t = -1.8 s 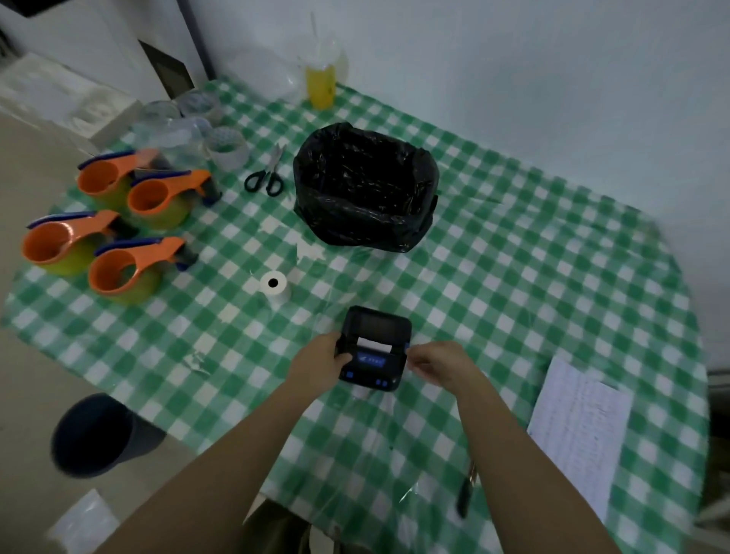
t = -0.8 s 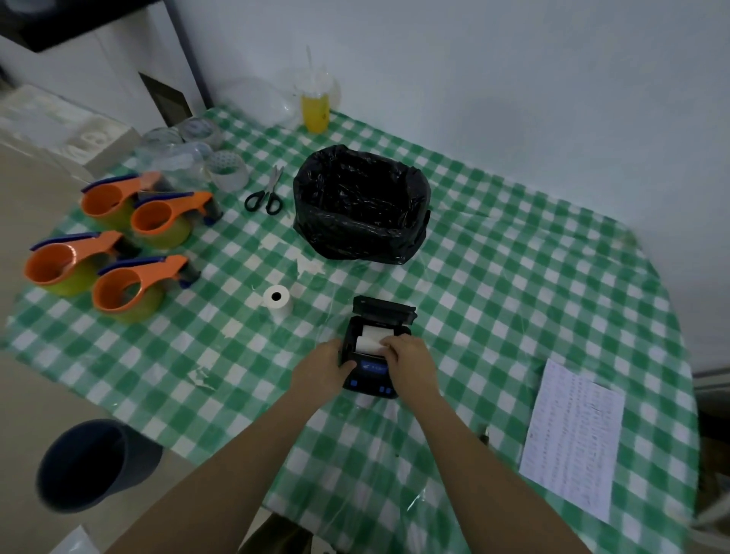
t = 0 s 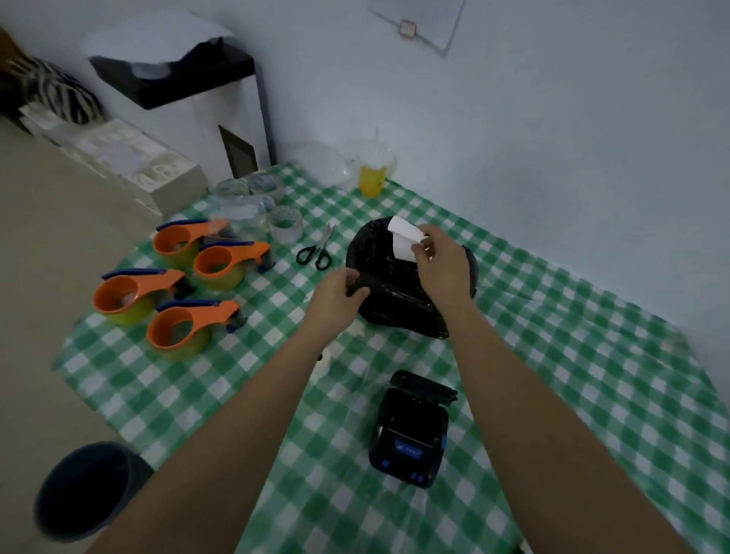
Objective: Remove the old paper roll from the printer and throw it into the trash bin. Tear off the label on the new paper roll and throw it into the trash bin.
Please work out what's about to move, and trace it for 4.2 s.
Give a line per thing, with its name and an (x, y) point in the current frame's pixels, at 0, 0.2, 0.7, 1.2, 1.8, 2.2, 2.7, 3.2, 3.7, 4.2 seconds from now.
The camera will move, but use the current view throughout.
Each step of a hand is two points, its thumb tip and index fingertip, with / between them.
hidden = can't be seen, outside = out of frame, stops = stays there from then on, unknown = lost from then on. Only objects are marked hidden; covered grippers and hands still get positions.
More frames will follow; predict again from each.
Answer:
small used paper roll: (406, 236) (395, 263) stops
full white paper roll: (322, 363) (322, 363) (341, 353) (400, 384) (423, 415) (425, 411) (423, 411) (416, 412) (370, 383) (360, 336)
small red-bordered label: hidden hidden hidden hidden (424, 401) (427, 401) (427, 405) (420, 405) (452, 345) (428, 273)
left hand: (368, 285)/(357, 272) (339, 328)/(324, 310) (343, 366)/(343, 337) (388, 353)/(391, 351) (414, 401)/(423, 381) (415, 394)/(423, 377) (418, 397)/(421, 372) (405, 382)/(418, 386) (360, 367)/(357, 362) (351, 322)/(348, 324)
right hand: (417, 244)/(420, 225) (391, 273)/(407, 243) (372, 356)/(369, 343) (403, 389)/(406, 368) (440, 407)/(432, 386) (436, 405)/(431, 381) (431, 401)/(429, 377) (437, 402)/(428, 396) (469, 354)/(464, 338) (426, 264)/(433, 271)

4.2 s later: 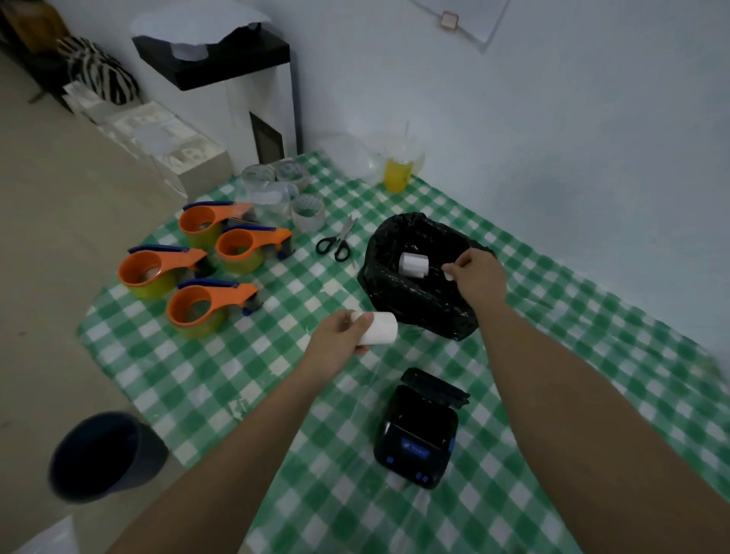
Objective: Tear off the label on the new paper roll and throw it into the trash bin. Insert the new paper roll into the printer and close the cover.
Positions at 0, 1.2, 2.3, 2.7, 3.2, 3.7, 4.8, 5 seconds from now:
full white paper roll: (375, 328) (428, 408) (423, 415) (424, 417) (424, 426) hidden hidden hidden
small red-bordered label: (448, 271) (430, 278) stops
left hand: (367, 314)/(364, 316) (429, 406)/(417, 387) (406, 417)/(408, 400) (398, 393)/(405, 389) (404, 400)/(422, 389) (404, 429)/(414, 409) (401, 440)/(405, 400) (398, 454)/(406, 402)
right hand: (448, 262)/(454, 270) (435, 423)/(442, 401) (433, 436)/(430, 435) (430, 447)/(432, 441) (435, 439)/(434, 441) (433, 441)/(430, 441) (426, 469)/(424, 456) (429, 450)/(427, 432)

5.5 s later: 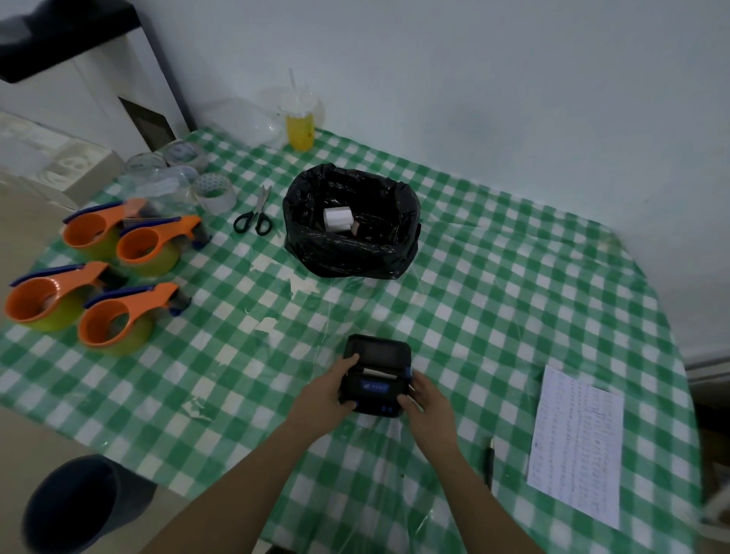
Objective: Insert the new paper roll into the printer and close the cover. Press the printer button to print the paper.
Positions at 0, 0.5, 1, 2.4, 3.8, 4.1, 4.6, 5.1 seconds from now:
right hand: (403, 398)/(414, 372) (403, 399)/(412, 370) (404, 399)/(410, 371) (403, 400)/(409, 374) (403, 398)/(410, 373) (403, 398)/(416, 376) (395, 413)/(401, 388) (392, 410)/(399, 395)

